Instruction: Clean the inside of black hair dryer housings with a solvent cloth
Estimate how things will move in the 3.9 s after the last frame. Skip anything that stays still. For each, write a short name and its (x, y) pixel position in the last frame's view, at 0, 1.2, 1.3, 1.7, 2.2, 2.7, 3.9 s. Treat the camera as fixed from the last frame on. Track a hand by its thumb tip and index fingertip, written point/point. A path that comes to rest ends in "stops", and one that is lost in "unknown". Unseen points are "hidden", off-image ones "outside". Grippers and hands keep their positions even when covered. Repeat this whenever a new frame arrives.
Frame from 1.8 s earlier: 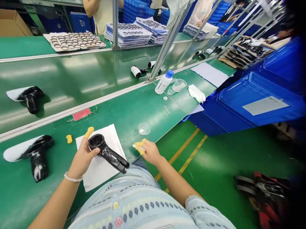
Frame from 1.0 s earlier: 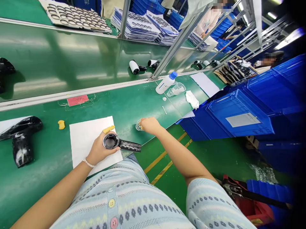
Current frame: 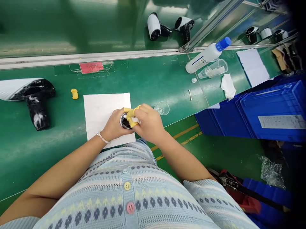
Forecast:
small white cleaning cloth: (135, 120) (140, 123) (146, 123) (143, 125) (142, 127) (144, 121) (132, 119)
right hand: (134, 120)/(132, 123) (136, 125)/(135, 126) (141, 124)/(140, 126) (139, 126)/(142, 130) (142, 126)/(142, 128) (143, 119)/(143, 122) (134, 119)/(132, 120)

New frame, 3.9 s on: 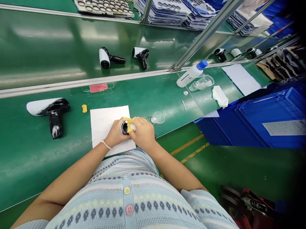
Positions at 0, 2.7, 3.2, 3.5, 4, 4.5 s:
black and white hair dryer housing: (141, 56) hidden hidden hidden (122, 129) (129, 128)
small white cleaning cloth: (132, 127) hidden hidden hidden (171, 121) (155, 116)

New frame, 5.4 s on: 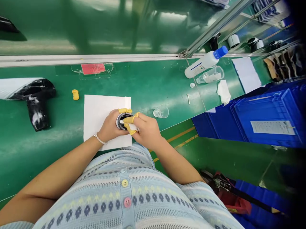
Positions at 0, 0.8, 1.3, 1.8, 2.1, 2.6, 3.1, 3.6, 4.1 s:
small white cleaning cloth: (131, 127) (131, 122) (126, 127) (135, 120) (136, 119) (137, 120) (141, 120) (137, 131) (146, 133)
left hand: (132, 129)/(129, 114) (131, 127)/(129, 114) (129, 124)/(129, 115) (131, 126)/(127, 114) (133, 127)/(127, 113) (136, 126)/(129, 112) (136, 125)/(131, 111) (136, 126)/(131, 111) (137, 129)/(131, 113)
right hand: (130, 125)/(127, 125) (132, 120)/(131, 123) (127, 126)/(125, 126) (134, 118)/(132, 119) (137, 118)/(135, 119) (141, 120)/(139, 122) (141, 118)/(139, 119) (141, 126)/(138, 129) (137, 134)/(139, 136)

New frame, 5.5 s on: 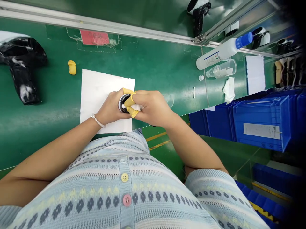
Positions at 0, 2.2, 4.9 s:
black and white hair dryer housing: (23, 62) (16, 70) (117, 104)
small white cleaning cloth: (135, 107) (139, 116) (182, 136)
left hand: (134, 112)/(133, 96) (37, 46)/(32, 28) (124, 103)/(107, 87)
right hand: (129, 107)/(129, 108) (139, 114)/(137, 115) (194, 119)/(187, 121)

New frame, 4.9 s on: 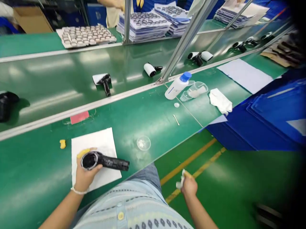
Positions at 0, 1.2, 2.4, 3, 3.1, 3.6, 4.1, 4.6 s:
black and white hair dryer housing: (100, 162) (109, 159) (108, 159) (109, 159) (109, 158) (109, 157) (109, 154) (107, 155)
small white cleaning cloth: (181, 181) (116, 163) (100, 160) (108, 162) (108, 161) (108, 173) (108, 167) (103, 166)
left hand: (100, 164)/(87, 152) (108, 166)/(97, 151) (108, 167)/(98, 152) (109, 168)/(98, 152) (109, 167)/(98, 152) (109, 167)/(99, 151) (110, 167)/(99, 150) (108, 164)/(99, 150)
right hand: (184, 154)/(181, 158) (112, 163)/(116, 161) (101, 157)/(102, 160) (105, 158)/(110, 161) (105, 157)/(110, 161) (111, 169)/(110, 173) (104, 169)/(108, 169) (98, 167)/(99, 166)

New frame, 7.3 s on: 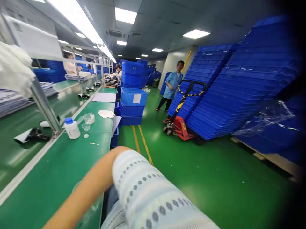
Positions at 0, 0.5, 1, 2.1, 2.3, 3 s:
small white cleaning cloth: hidden hidden hidden (71, 206) outside outside

